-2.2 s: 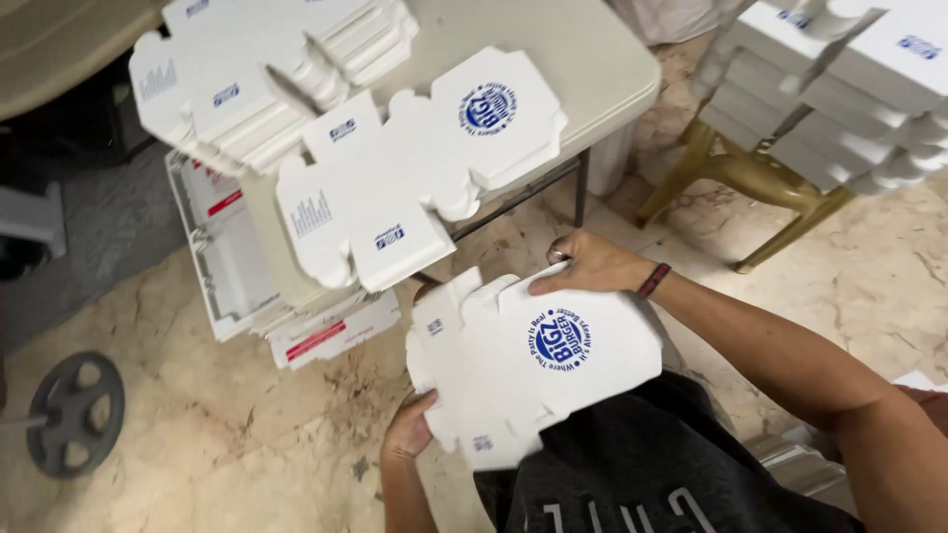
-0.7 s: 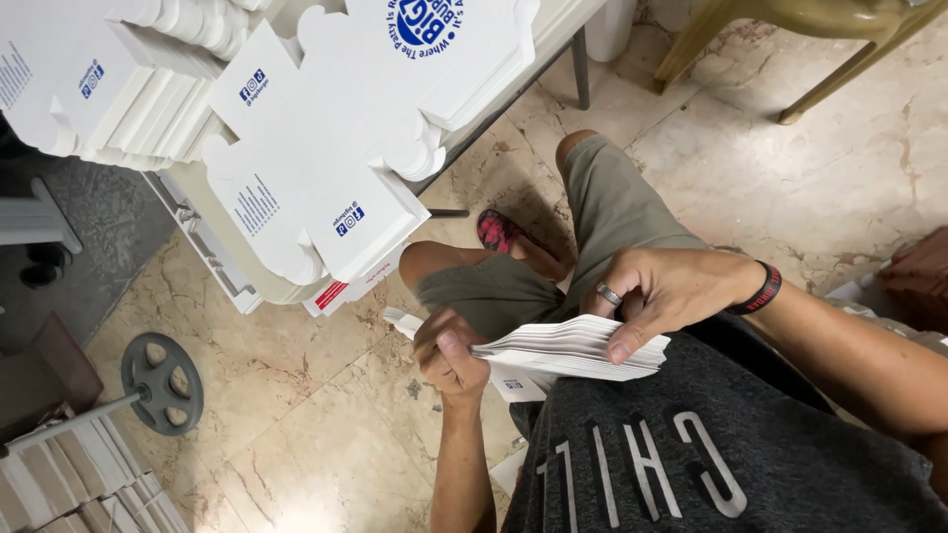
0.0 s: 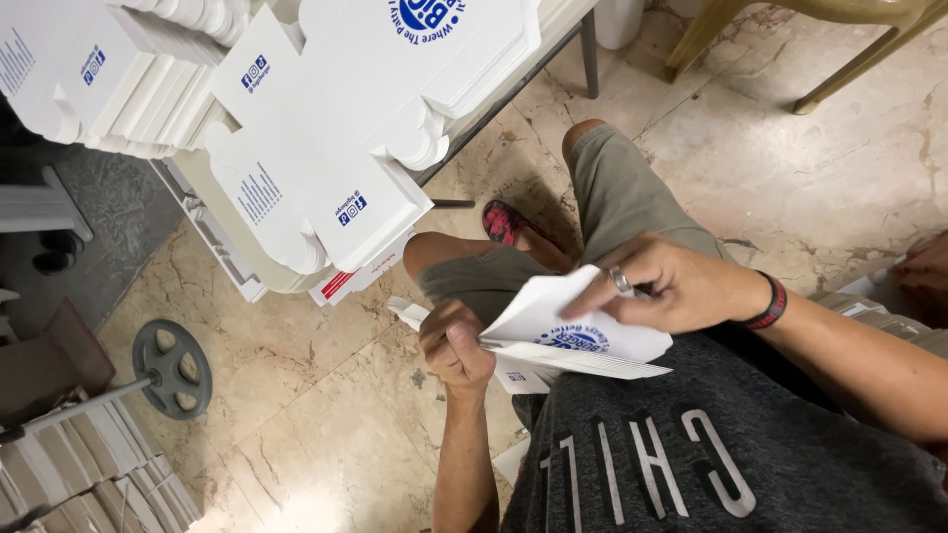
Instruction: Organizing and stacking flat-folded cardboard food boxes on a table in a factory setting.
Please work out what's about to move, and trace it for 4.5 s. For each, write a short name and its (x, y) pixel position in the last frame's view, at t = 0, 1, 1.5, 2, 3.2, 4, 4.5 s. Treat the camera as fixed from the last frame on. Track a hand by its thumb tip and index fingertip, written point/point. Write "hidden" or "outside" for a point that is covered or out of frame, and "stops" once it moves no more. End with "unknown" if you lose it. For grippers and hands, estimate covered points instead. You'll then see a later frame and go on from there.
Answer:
thin bundle of white BigZ box blanks: (545, 335) (547, 332) (518, 329) (326, 337) (340, 98) (352, 100) (370, 93)
stack of white BigZ box blanks: (355, 118) (355, 118) (355, 118) (355, 118) (355, 118) (373, 111) (388, 103)
left hand: (452, 322)/(483, 348) (457, 319)/(478, 345) (489, 427)/(501, 362) outside outside (295, 219)/(249, 217) (303, 296)/(279, 290)
right hand: (595, 321)/(557, 324) (603, 336)/(551, 279) (586, 295)/(569, 285) (356, 264)/(352, 249) outside outside outside

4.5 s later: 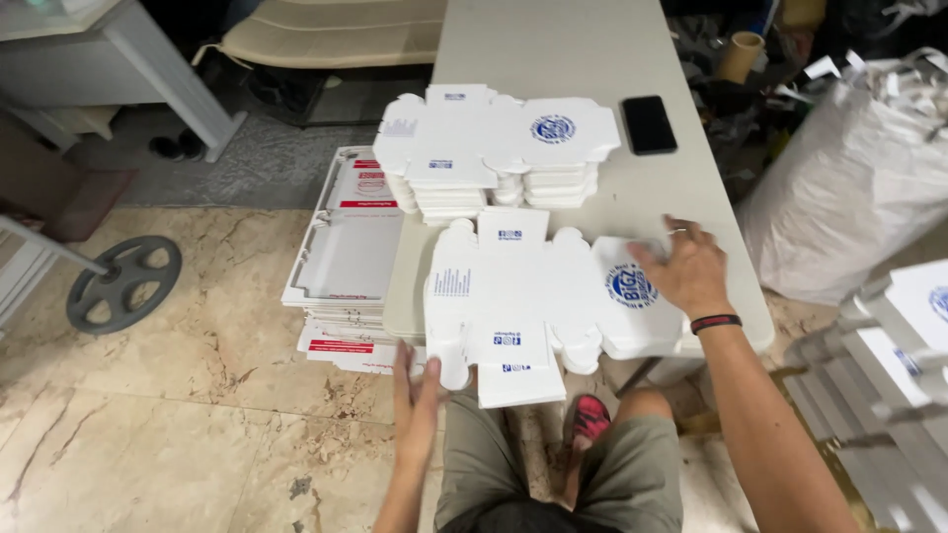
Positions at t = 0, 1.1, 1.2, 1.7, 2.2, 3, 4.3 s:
stack of white BigZ box blanks: (544, 308) (540, 314) (537, 321) (522, 377) (526, 259) (549, 244) outside
left hand: (441, 362)/(402, 340) (439, 331)/(409, 329) (444, 340)/(412, 329) (410, 391)/(427, 384) (419, 294)/(398, 257) (434, 250)/(392, 196) (927, 248)/(920, 219)
right hand: (629, 251)/(660, 223) (658, 274)/(685, 278) (649, 292)/(680, 289) (638, 357)/(659, 339) (656, 295)/(697, 239) (680, 269)/(729, 230) outside

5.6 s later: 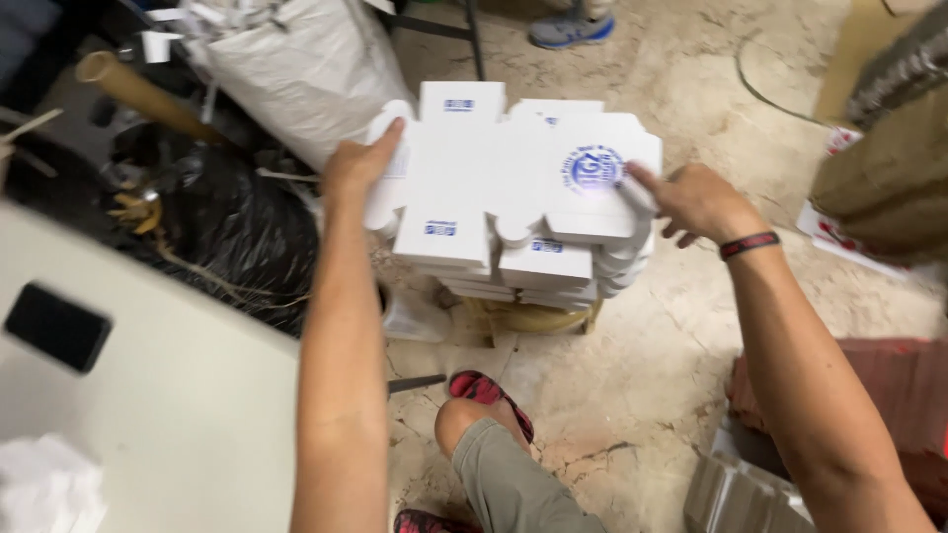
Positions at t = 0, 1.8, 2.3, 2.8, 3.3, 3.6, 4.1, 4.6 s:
stack of white BigZ box blanks: (507, 178) hidden hidden hidden hidden hidden hidden outside
left hand: (398, 122)/(358, 148) outside outside outside outside outside outside outside
right hand: (628, 158)/(652, 208) outside/(454, 521) outside outside/(8, 424) outside outside outside outside

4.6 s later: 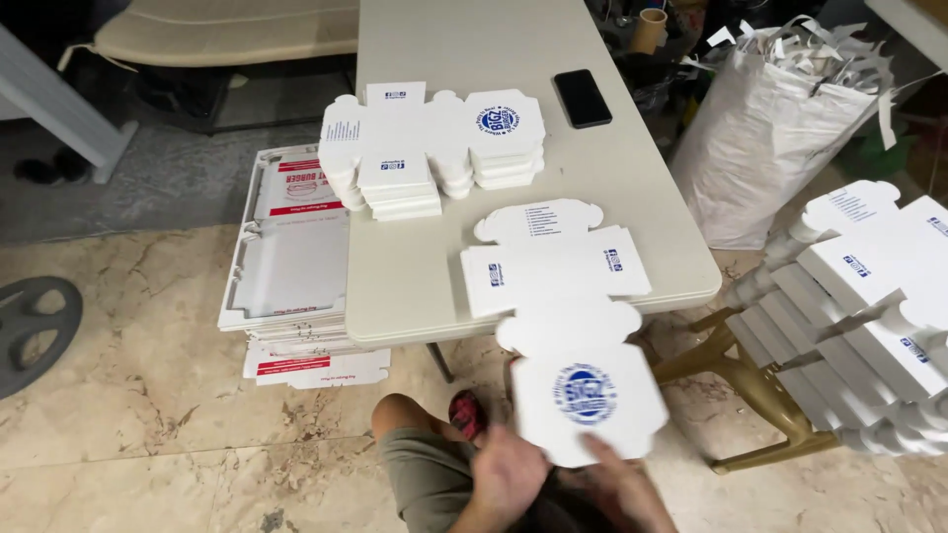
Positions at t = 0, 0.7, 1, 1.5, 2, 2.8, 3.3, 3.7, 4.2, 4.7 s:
thick bundle of white BigZ box blanks: (566, 318) (519, 321) (512, 292) (490, 219) (506, 219) (541, 199) (501, 205) (495, 197) (591, 445) (498, 493)
left hand: (504, 444)/(536, 392) (474, 407)/(472, 386) (418, 359)/(412, 353) (393, 275)/(324, 232) (403, 291)/(322, 247) (415, 252)/(382, 197) (394, 270)/(352, 233) (419, 273)/(397, 260) (437, 458)/(460, 421) (395, 487)/(409, 475)
right hand: (586, 441)/(584, 421) (542, 226)/(558, 203) (584, 218)/(595, 220) (614, 201)/(632, 139) (628, 201)/(648, 130) (650, 171)/(647, 164) (615, 172)/(625, 131) (598, 166)/(627, 144) (634, 340)/(612, 275) (470, 408)/(506, 411)

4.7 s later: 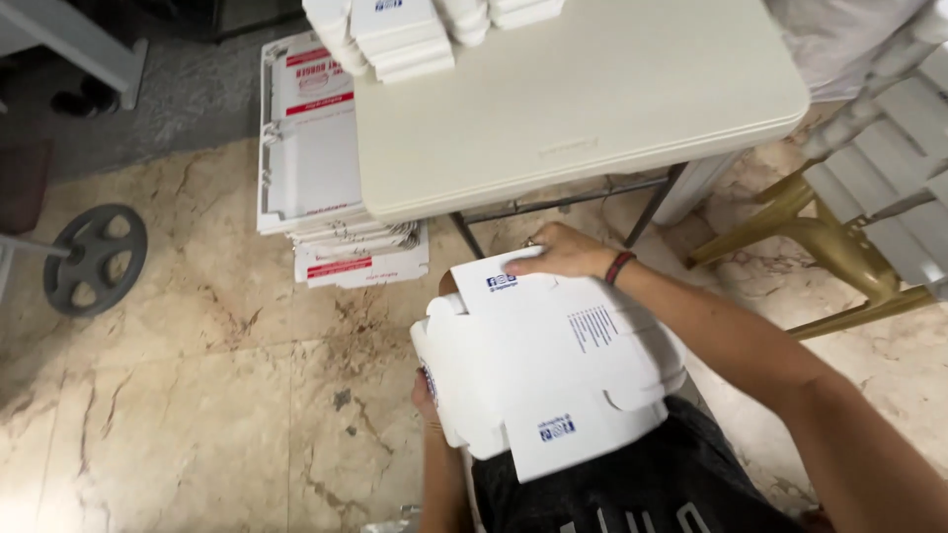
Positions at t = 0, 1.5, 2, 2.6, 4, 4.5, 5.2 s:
thick bundle of white BigZ box blanks: (541, 363) (548, 353) (556, 364) (555, 372) (563, 364) stops
left hand: (442, 364)/(455, 353) (437, 297)/(464, 320) (407, 328)/(436, 355) (401, 339)/(429, 370) stops
right hand: (504, 276)/(544, 279) (628, 230)/(607, 257) (615, 329)/(603, 332) (616, 339)/(607, 347) (612, 313)/(581, 298) (607, 342)/(576, 309) (605, 344)/(571, 307)

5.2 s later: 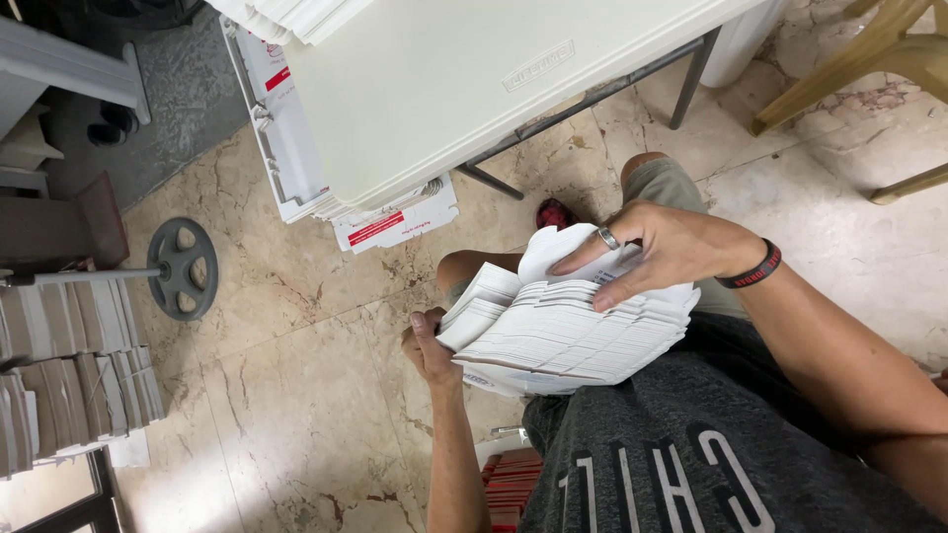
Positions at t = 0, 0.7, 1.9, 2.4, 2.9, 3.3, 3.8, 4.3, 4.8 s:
right hand: (601, 313)/(558, 275) (601, 304)/(558, 272) (591, 305)/(551, 274) (595, 333)/(552, 291) (587, 308)/(544, 273) (585, 299)/(543, 266) (586, 274)/(543, 275) (591, 320)/(547, 276) (573, 288)/(537, 251)

